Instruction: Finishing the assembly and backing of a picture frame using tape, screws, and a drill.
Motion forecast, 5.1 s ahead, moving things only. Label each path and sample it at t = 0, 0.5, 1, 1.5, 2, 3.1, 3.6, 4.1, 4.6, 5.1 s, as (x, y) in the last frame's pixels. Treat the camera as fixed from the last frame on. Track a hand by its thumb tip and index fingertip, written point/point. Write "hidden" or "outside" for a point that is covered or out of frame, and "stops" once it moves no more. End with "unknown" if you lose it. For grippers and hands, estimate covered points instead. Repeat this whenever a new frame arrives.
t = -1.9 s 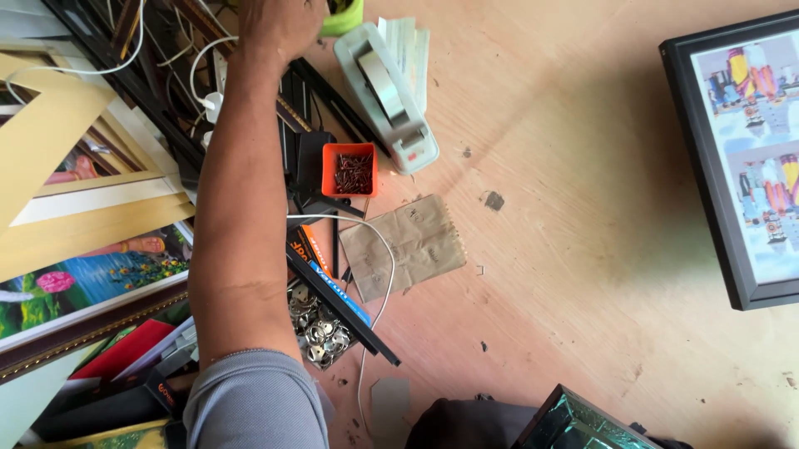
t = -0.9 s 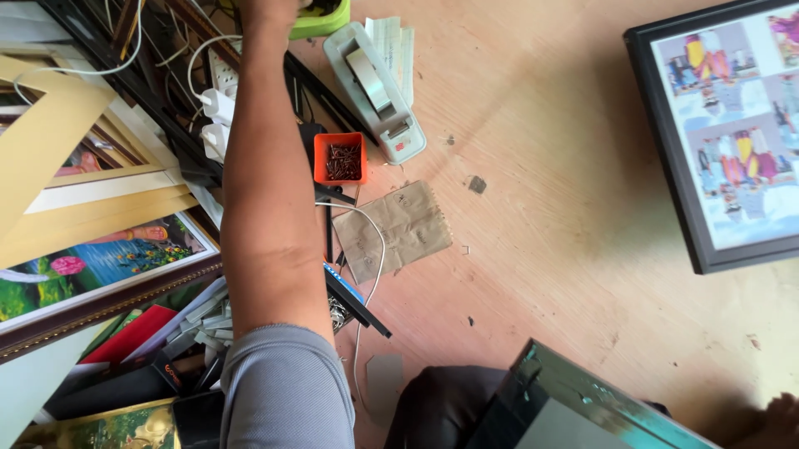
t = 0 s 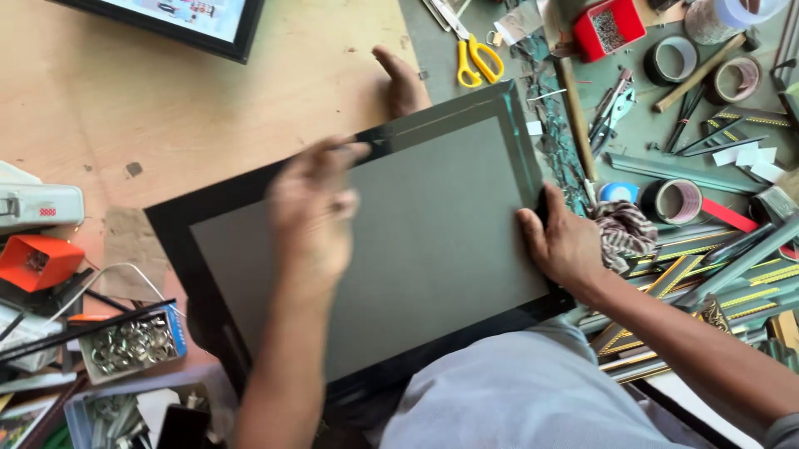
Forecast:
black picture frame with grey backing: (372, 243) (351, 246) (364, 219) (364, 199) (365, 201) (345, 242) (339, 243) (328, 250) stops
red box of screws: (608, 27) (608, 27) (586, 18) (593, 6) (577, 6) (542, 55) stops
small black rubber foot: hidden (486, 125) (476, 107) (465, 93) (466, 92) (452, 100) (445, 100) (440, 105) stops
left hand: (333, 152)/(335, 139) (484, 139)/(480, 122) (473, 129)/(468, 106) (467, 125)/(460, 98) (466, 121)/(457, 101) (458, 119)/(451, 101) (454, 116)/(446, 100) (453, 120)/(443, 102) stops
right hand: (524, 209)/(549, 180) (510, 213)/(528, 179) (571, 46)/(622, 3) (583, 50)/outside (568, 44)/(603, 5) (580, 45)/(567, 54) (495, 87)/(498, 87) (467, 109)/(469, 112) (456, 114)/(463, 111) (455, 115)/(460, 114)

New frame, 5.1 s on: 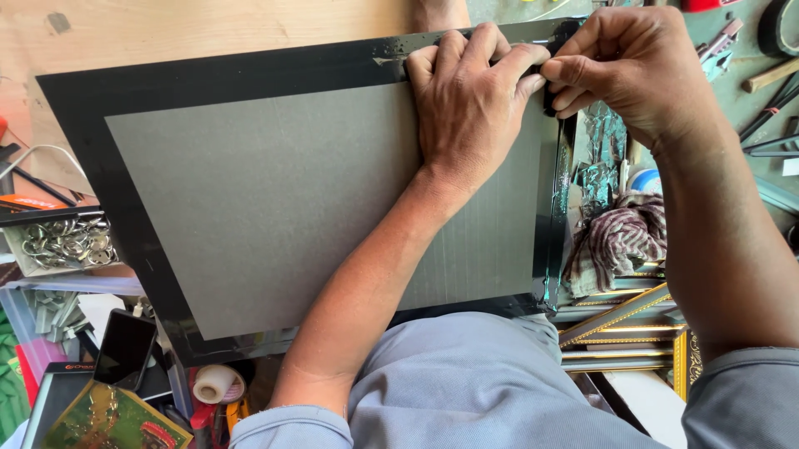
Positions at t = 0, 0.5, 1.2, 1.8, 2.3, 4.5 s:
black picture frame with grey backing: (331, 203) (342, 196) (347, 201) (344, 193) (351, 197) (368, 205)
wooden-handled hammer: (689, 16) (689, 16) (647, 68) (669, 83) hidden hidden
small black rubber foot: (537, 69) (541, 59) (551, 59) (551, 62) (551, 62) (563, 60)
left hand: (541, 76)/(539, 48) (542, 65)/(540, 44) (547, 67)/(543, 47) (545, 81)/(538, 13) (549, 89)/(545, 9) (562, 77)/(565, 38)
right hand: (550, 63)/(559, 63) (617, 43)/(616, 52) (641, 86)/(663, 69) (722, 166)/(716, 157) (699, 160)/(706, 132) outside

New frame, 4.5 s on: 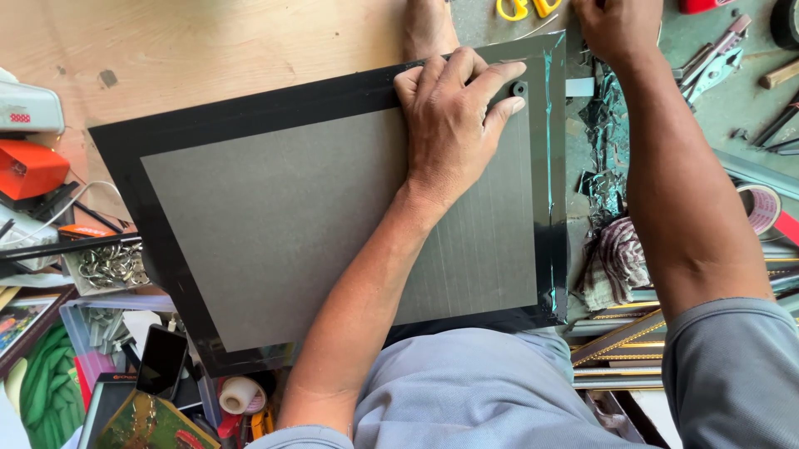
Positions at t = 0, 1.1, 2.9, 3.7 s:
black picture frame with grey backing: (350, 224) (332, 220) hidden (344, 216)
wooden-handled hammer: hidden hidden (605, 131) (711, 105)
right hand: (591, 3)/outside (526, 89)/(536, 89) (642, 175)/(650, 146) (657, 173)/(671, 153)

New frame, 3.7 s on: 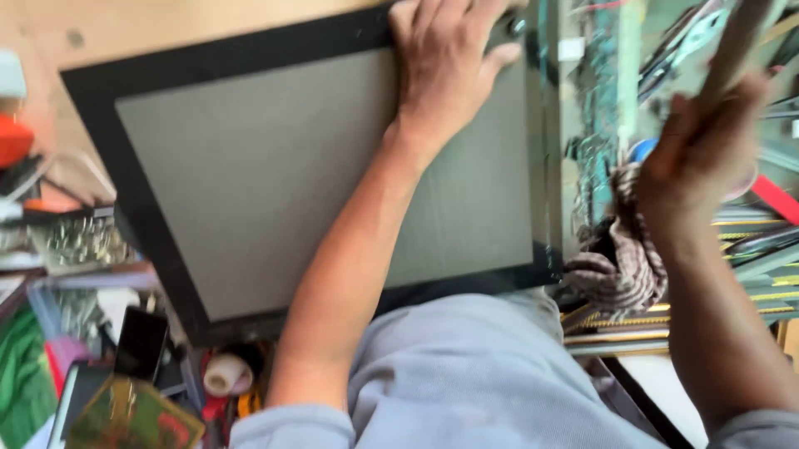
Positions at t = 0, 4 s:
black picture frame with grey backing: (343, 175) (310, 205)
wooden-handled hammer: (737, 50) (626, 171)
left hand: (523, 60)/(526, 11) (503, 56)/(513, 55)

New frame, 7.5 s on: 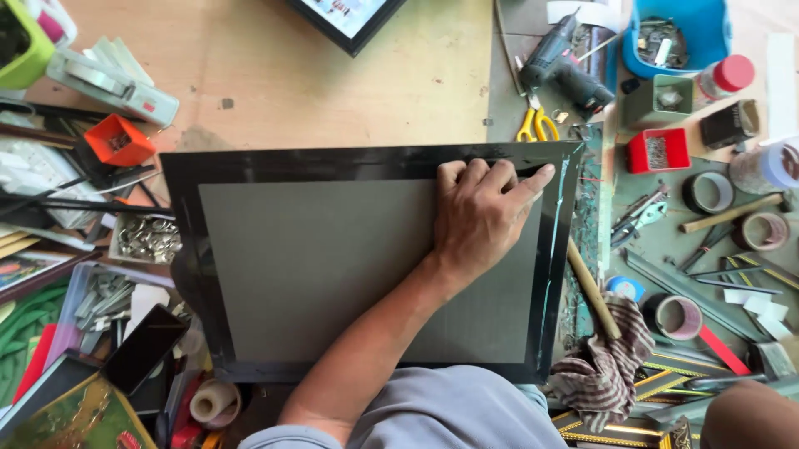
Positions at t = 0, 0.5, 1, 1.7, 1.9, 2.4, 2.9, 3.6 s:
black picture frame with grey backing: (372, 268) (396, 245) (395, 251) (369, 267) (278, 141) (391, 150) (390, 223) (405, 213)
small black rubber foot: hidden hidden hidden (321, 296) hidden hidden hidden (538, 192)
left hand: (530, 195)/(552, 169) (532, 165)/(546, 143) (538, 191)/(543, 160) (338, 265)/(341, 259) (303, 275)/(296, 261) (184, 346)/(156, 349) (467, 238)/(483, 207) (535, 210)/(551, 144)

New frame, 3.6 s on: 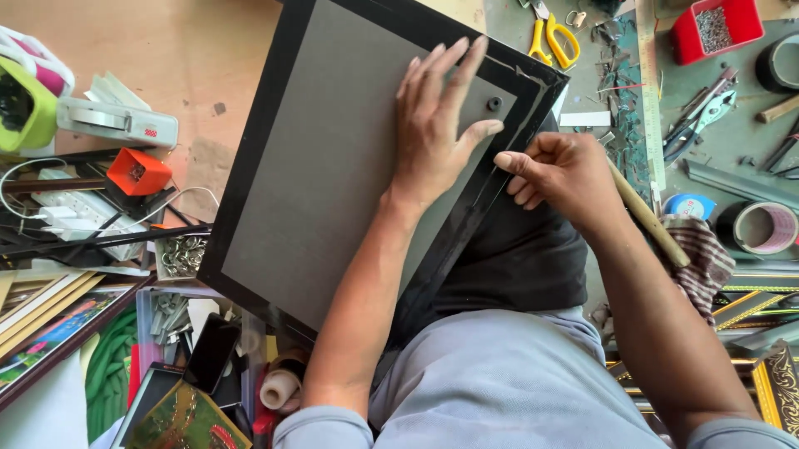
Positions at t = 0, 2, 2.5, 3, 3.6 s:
black picture frame with grey backing: (368, 168) (369, 125) (361, 145) (361, 147) (352, 151)
small black rubber foot: (494, 104) (505, 76) (508, 86) (511, 93) (508, 97)
left hand: (503, 124)/(483, 45) (504, 95)/(500, 54) (507, 99)/(504, 75) (511, 101)/(505, 79) (508, 105)/(502, 78)

